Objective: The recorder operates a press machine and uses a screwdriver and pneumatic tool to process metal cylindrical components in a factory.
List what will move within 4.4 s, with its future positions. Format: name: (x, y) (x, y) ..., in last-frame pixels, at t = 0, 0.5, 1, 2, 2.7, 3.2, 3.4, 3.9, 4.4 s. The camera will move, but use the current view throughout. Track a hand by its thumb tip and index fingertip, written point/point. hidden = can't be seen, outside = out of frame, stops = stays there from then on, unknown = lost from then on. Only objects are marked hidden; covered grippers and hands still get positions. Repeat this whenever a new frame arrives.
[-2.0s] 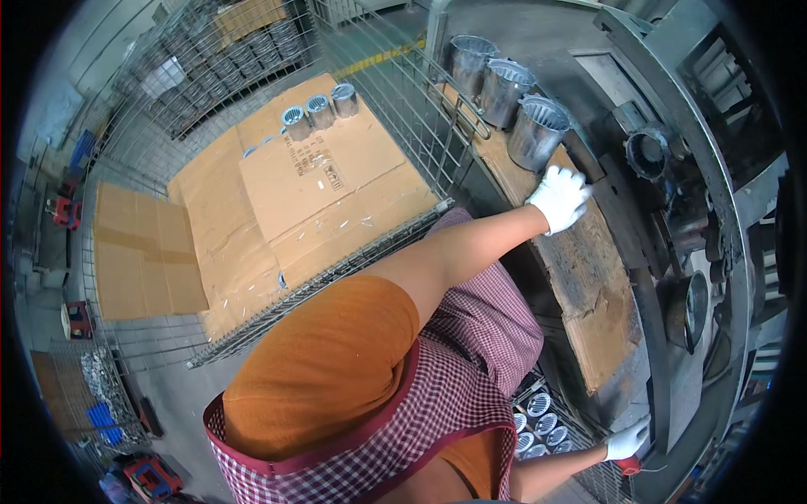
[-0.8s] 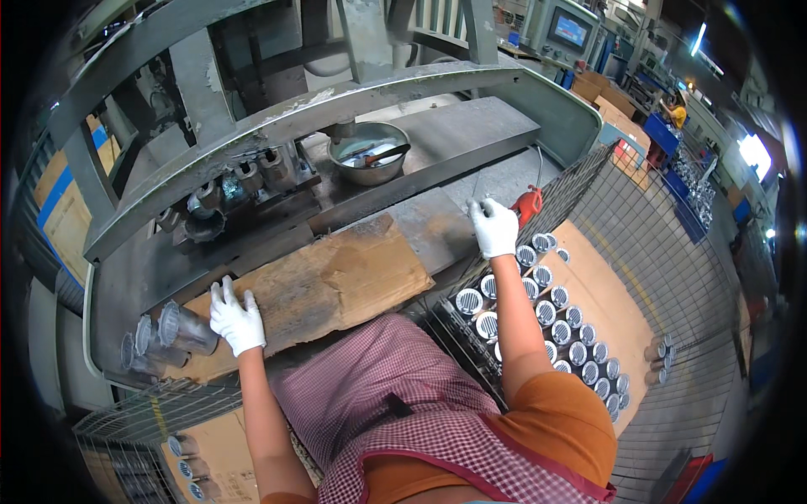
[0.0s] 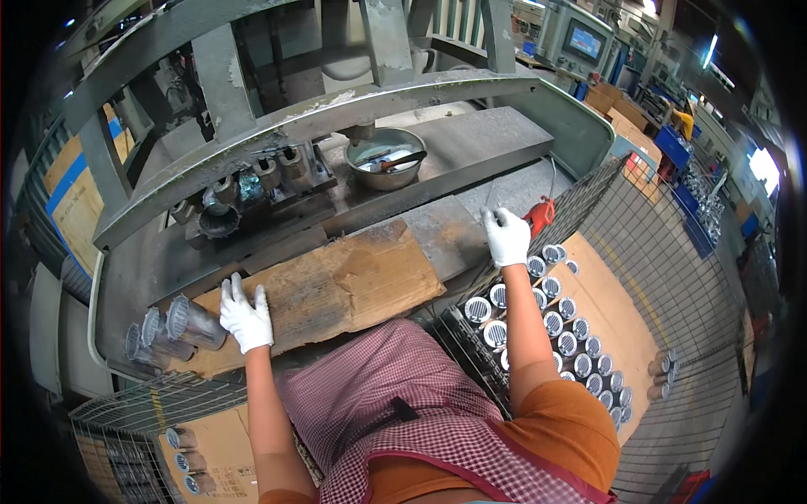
ribbed metal cylinder housing: (296, 173) (296, 173) (296, 173) (306, 246) (309, 285) stops
ribbed metal cylinder housing: (219, 218) (219, 218) (219, 218) (219, 218) (245, 184) (261, 174) (259, 175) (258, 189) (258, 189)
ribbed metal cylinder housing: (197, 323) (197, 323) (197, 323) (197, 323) (197, 323) (197, 323) (206, 332) (184, 228) (188, 231)
left hand: (256, 288)/(234, 276) (261, 291)/(241, 276) (266, 294)/(258, 294) (244, 242)/(231, 240) (264, 202)/(253, 200) (196, 238)/(185, 257) (207, 298)/(194, 311) (166, 230)/(173, 226) (217, 216)/(205, 229)
right hand: (485, 211)/(494, 222) (485, 211)/(495, 222) (487, 211)/(495, 219) (284, 231)/(294, 224) (280, 222)/(296, 203) (277, 209)/(291, 201) (275, 207)/(290, 200) (466, 199)/(472, 195) (496, 209)/(500, 210)

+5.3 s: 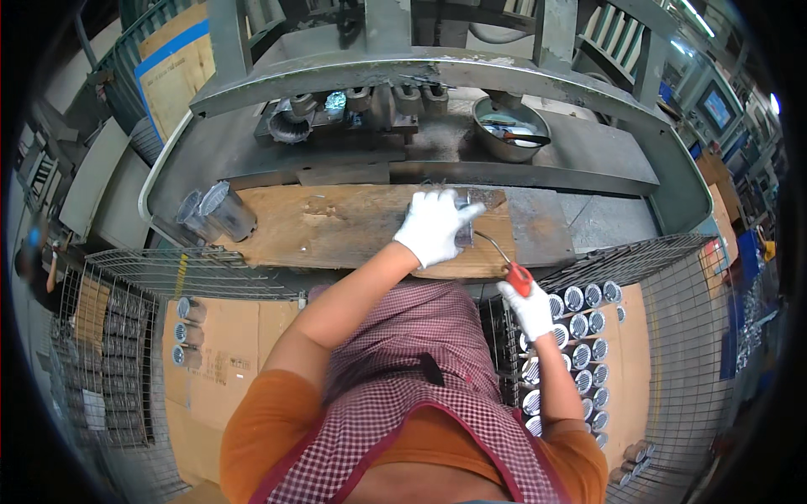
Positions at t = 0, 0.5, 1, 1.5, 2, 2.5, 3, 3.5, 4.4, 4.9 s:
ribbed metal cylinder housing: (456, 217) (443, 226) (446, 226) (413, 219) (379, 213) stops
red air blow gun: (518, 278) (482, 274) (492, 267) (501, 269) (631, 245) stops
dark-handled brush: (523, 137) (523, 137) (523, 137) (523, 137) (523, 137) (528, 137) (529, 141) (529, 135) (456, 57) (525, 118)
left hand: (462, 245)/(477, 208) (449, 247)/(456, 213) (451, 246)/(459, 216) (434, 248)/(416, 207) (314, 207)/(298, 194) (326, 208)/(317, 199) (328, 210)/(324, 202) (331, 211)/(329, 206) (337, 214)/(334, 209) (387, 224)/(368, 200)
right hand: (501, 286)/(511, 271) (465, 289)/(472, 271) (476, 279)/(491, 268) (480, 284)/(493, 264) (621, 239)/(637, 241) (537, 143)/(552, 124) (556, 139)/(559, 140) (538, 142)/(536, 140) (473, 68)/(471, 60) (548, 127)/(548, 122)

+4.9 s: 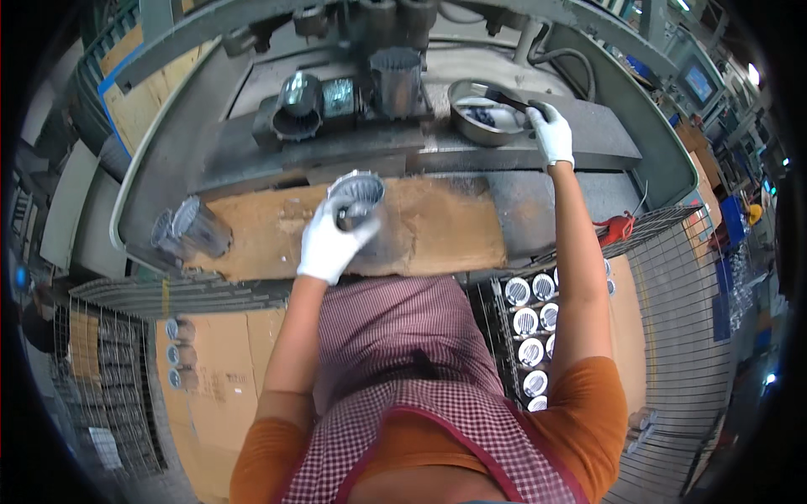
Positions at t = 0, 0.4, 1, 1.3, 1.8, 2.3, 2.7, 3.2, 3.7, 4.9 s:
ribbed metal cylinder housing: (358, 209) (406, 248) (452, 274) (547, 291) (620, 298) (605, 291) (600, 293) hidden hidden hidden
dark-handled brush: (507, 100) (513, 129) stops
left hand: (369, 221)/(347, 197) (417, 291)/(395, 259) (462, 336)/(439, 294) (522, 330)/(542, 246) (585, 243)/(576, 223) (567, 243)/(574, 232) (570, 245)/(576, 234) (582, 249)/(580, 231) (280, 199)/(268, 191) (337, 188)/(317, 170)
right hand: (529, 107)/(529, 102) (546, 139)/(554, 134) (518, 255)/(462, 232) (589, 277)/(557, 249) (628, 297)/(628, 307) (595, 286)/(613, 289) (594, 285)/(610, 291) (610, 225)/(633, 223) (574, 188)/(574, 197) (583, 176)/(589, 175)

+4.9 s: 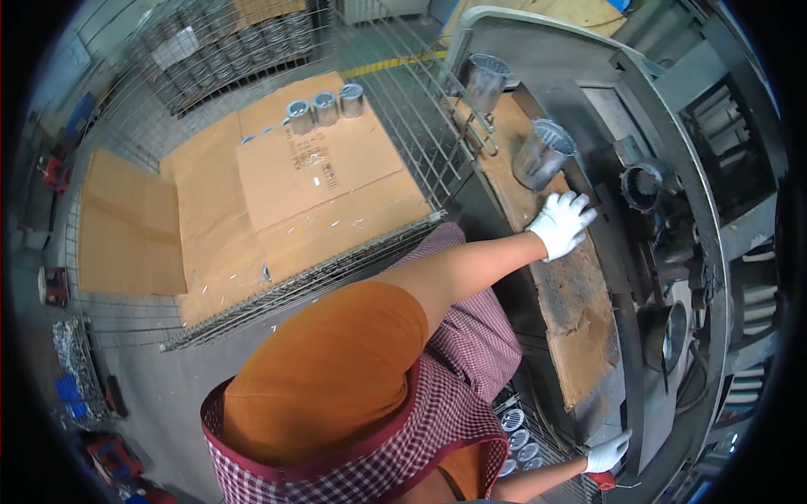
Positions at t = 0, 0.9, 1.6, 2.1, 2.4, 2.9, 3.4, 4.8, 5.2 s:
left hand: (584, 237)/(592, 213) (586, 233)/(587, 217) (580, 236)/(584, 218) (569, 245)/(571, 228) (582, 235)/(593, 211) (575, 237)/(567, 229) (577, 239)/(569, 229) (574, 240)/(568, 227) (581, 235)/(596, 208)

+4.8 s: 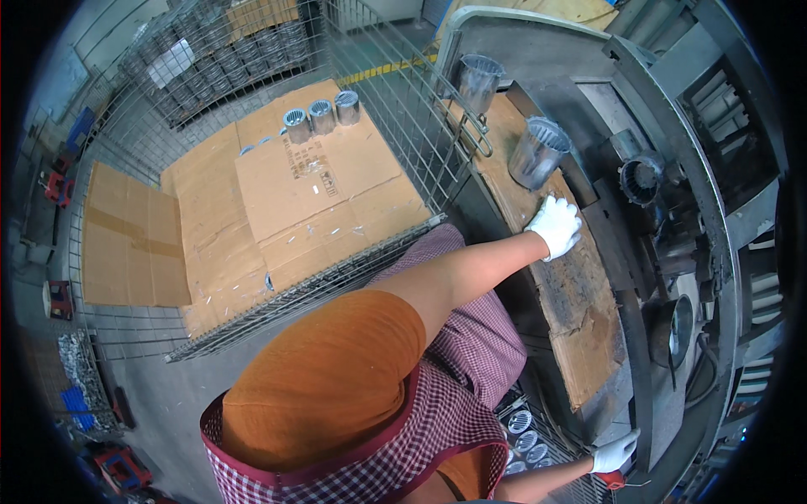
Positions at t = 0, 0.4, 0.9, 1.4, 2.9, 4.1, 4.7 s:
ribbed metal cylinder housing: (677, 241) (677, 241) (677, 241) (677, 241) (600, 282) (591, 278) (591, 278)
ribbed metal cylinder housing: (641, 179) (641, 179) (641, 179) (641, 179) (631, 147) (667, 222) (667, 222)
ribbed metal cylinder housing: (537, 152) (537, 152) (537, 152) (537, 152) (537, 152) (543, 156) (625, 131)
left hand: (577, 239)/(570, 226) (584, 234)/(597, 205) (567, 233)/(560, 222) (569, 236)/(565, 224) (637, 170)/(622, 160) (551, 157)/(533, 141) (630, 140)/(611, 129)
right hand: (638, 432)/(637, 435) (639, 431)/(638, 434) (629, 420)/(646, 421) (652, 297)/(654, 297) (617, 288)/(635, 281) (649, 258)/(648, 265) (619, 436)/(615, 438)

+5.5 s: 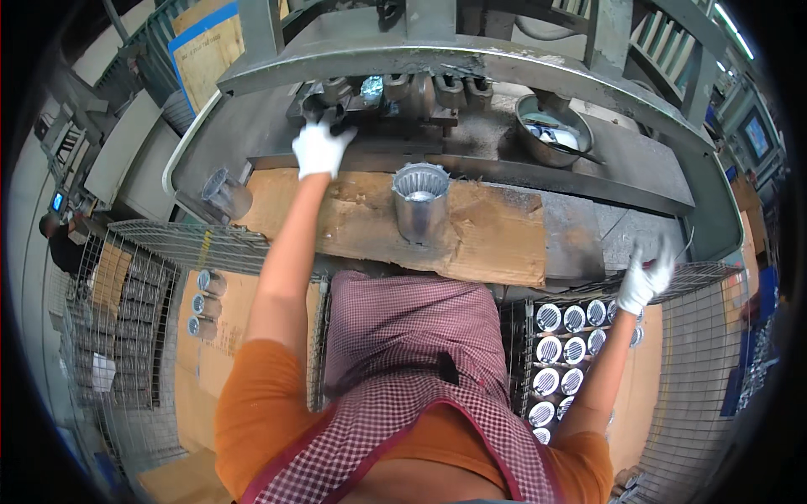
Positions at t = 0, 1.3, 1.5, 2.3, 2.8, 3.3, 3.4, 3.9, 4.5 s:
ribbed metal cylinder housing: (421, 202) (464, 221) (464, 220) (436, 208) (410, 201) stops
red air blow gun: hidden (497, 273) (506, 269) (529, 268) (669, 266) (661, 270) stops
dark-handled brush: (574, 151) (574, 151) (574, 151) (574, 151) (574, 151) (573, 147) (569, 134) (467, 113) (423, 50)
left hand: (356, 131)/(330, 118) (467, 246)/(467, 220) (469, 247)/(468, 218) (454, 238)/(428, 203) (343, 183)/(328, 169) (349, 185)/(341, 175) (352, 186)/(345, 178) (359, 188)/(354, 183) (362, 190)/(359, 186)
right hand: (644, 242)/(664, 234) (480, 282)/(504, 280) (491, 278)/(517, 280) (509, 275)/(527, 274) (663, 252)/(690, 263) (577, 150)/(585, 149) (582, 146)/(591, 143) (489, 142)/(496, 127) (445, 70)/(453, 63)

